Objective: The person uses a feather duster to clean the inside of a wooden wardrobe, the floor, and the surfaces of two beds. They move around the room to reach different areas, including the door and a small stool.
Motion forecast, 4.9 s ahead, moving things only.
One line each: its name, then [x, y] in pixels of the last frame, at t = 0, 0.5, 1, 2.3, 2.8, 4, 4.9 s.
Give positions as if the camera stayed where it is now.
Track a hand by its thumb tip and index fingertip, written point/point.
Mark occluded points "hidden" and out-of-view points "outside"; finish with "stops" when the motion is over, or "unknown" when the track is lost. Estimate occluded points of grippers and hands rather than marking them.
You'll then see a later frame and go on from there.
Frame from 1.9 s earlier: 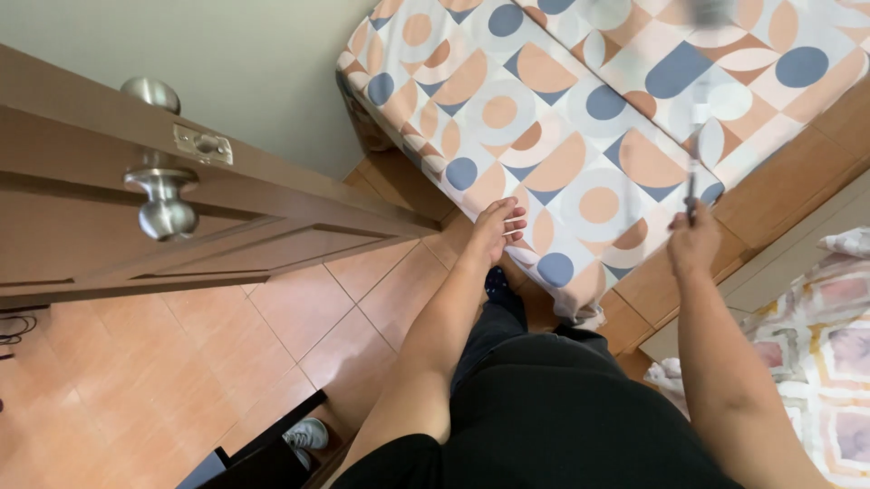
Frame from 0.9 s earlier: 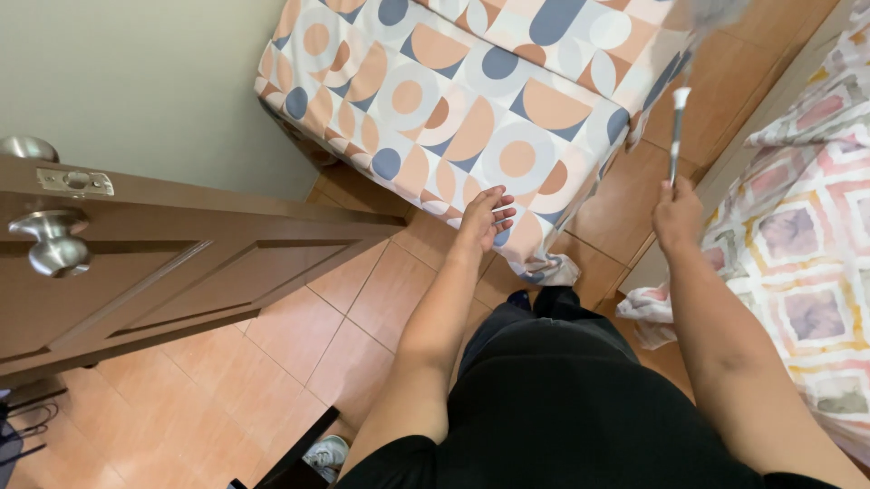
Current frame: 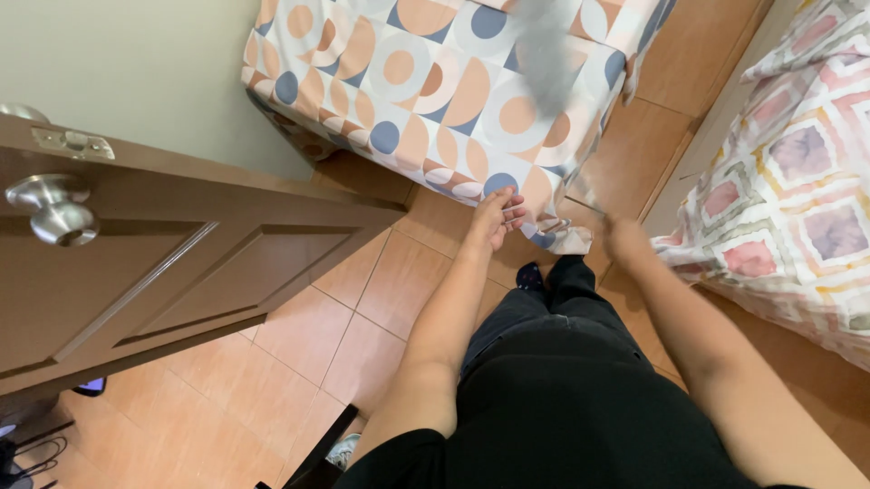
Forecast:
grey feather duster: [557, 120] [593, 11] [468, 82] [379, 88] [417, 70] [458, 100] [477, 65]
left hand: [510, 190]/[514, 190] [490, 173]/[494, 171] [517, 112]/[519, 114] [475, 197]/[476, 193] [526, 167]/[521, 164] [561, 171]/[554, 170] [576, 131]/[569, 133]
right hand: [608, 225]/[608, 222] [625, 134]/[629, 109] [606, 99]/[588, 89] [469, 88]/[445, 86] [521, 71]/[499, 68] [588, 29]/[567, 30] outside

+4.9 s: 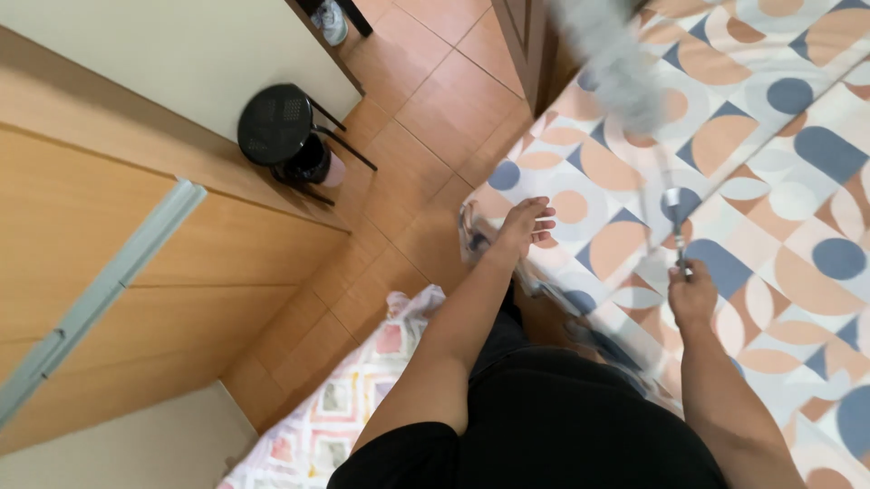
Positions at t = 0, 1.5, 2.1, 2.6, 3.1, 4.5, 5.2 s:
grey feather duster: [650, 133] [578, 266] [782, 282] [663, 312] [627, 346] [547, 437] outside
left hand: [544, 201]/[547, 202] [604, 337]/[606, 334] [654, 384]/[654, 379] [646, 424]/[645, 414] [642, 453]/[639, 440] [643, 480]/[641, 465] outside
right hand: [673, 266]/[683, 262] [677, 368]/[681, 365] [763, 430]/[770, 403] [750, 420]/[750, 404] [738, 452]/[713, 428] outside outside

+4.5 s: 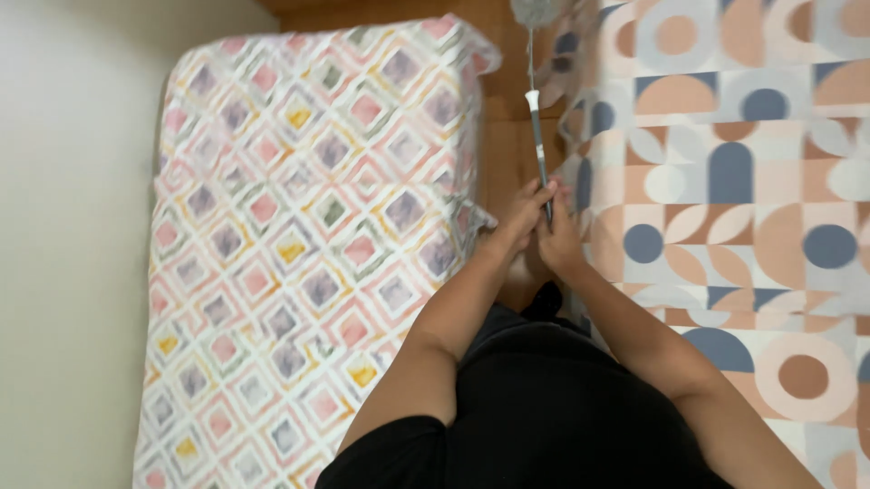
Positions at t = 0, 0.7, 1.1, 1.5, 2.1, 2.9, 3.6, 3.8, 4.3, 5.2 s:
grey feather duster: [530, 68] [306, 191] [359, 134] [322, 148] [408, 133] [419, 155] [516, 115] [537, 127] [742, 63] outside
left hand: [552, 184]/[560, 182] [378, 243]/[357, 235] [386, 228]/[374, 210] [367, 219]/[352, 199] [406, 238]/[404, 203] [424, 257]/[420, 236] [492, 224]/[499, 208] [520, 227]/[528, 216] [613, 221]/[605, 186] [634, 197]/[625, 193]
right hand: [540, 213]/[553, 182] [459, 269]/[460, 257] [465, 269]/[469, 258] [455, 272]/[459, 260] [438, 263]/[442, 258] [453, 256]/[457, 263] [494, 236]/[478, 239] [510, 239]/[506, 228] [636, 221]/[634, 220] [768, 245]/[760, 254]

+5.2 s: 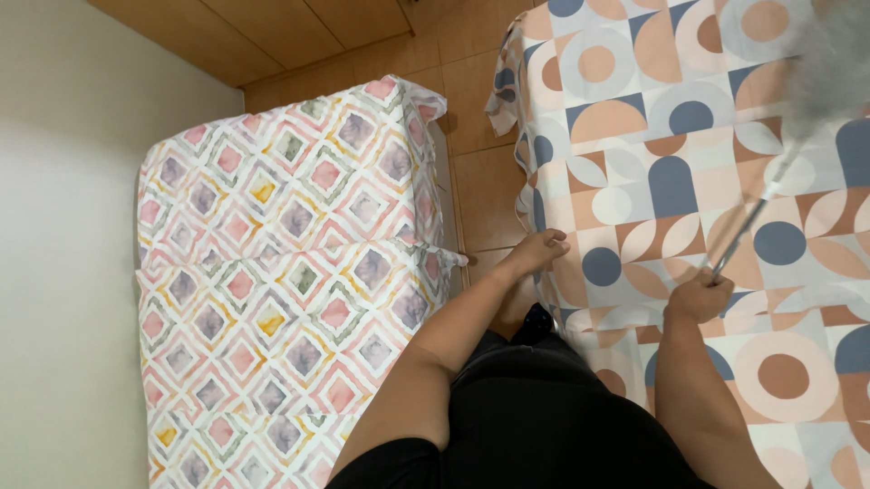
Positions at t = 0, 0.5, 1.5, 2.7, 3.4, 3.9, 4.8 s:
grey feather duster: [802, 139] [579, 113] outside outside [754, 75] [652, 188] outside
left hand: [569, 246]/[564, 238] [565, 225]/[561, 219] [559, 29]/[563, 38] outside outside outside/[623, 5] outside
right hand: [713, 268]/[708, 277] [587, 246]/[597, 239] [581, 91]/[589, 95] outside [616, 49]/[609, 50] [529, 146]/[524, 143] outside

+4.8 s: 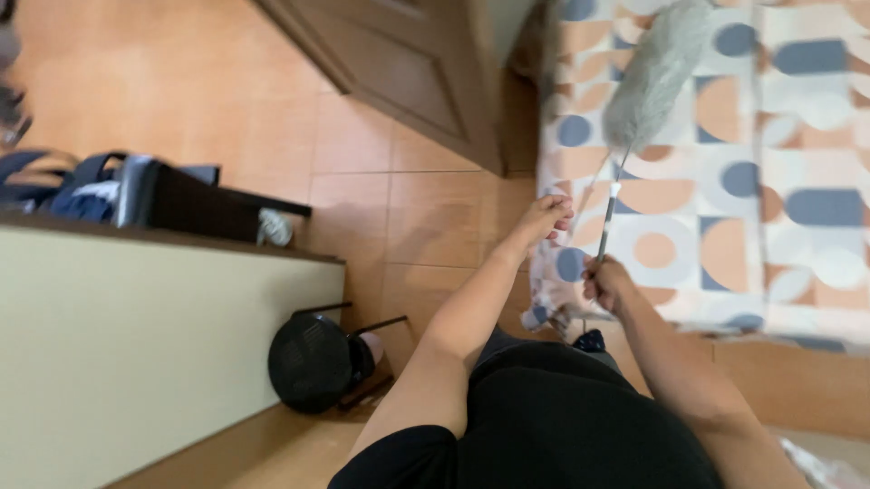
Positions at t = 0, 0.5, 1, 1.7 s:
grey feather duster: [628, 147] [419, 192] [201, 205] [176, 156]
left hand: [567, 206]/[571, 205] [385, 242]/[392, 243] [334, 232]/[343, 234] [305, 244]/[318, 235]
right hand: [584, 257]/[586, 263] [373, 262]/[372, 269] [301, 267]/[301, 279] [309, 196]/[297, 189]

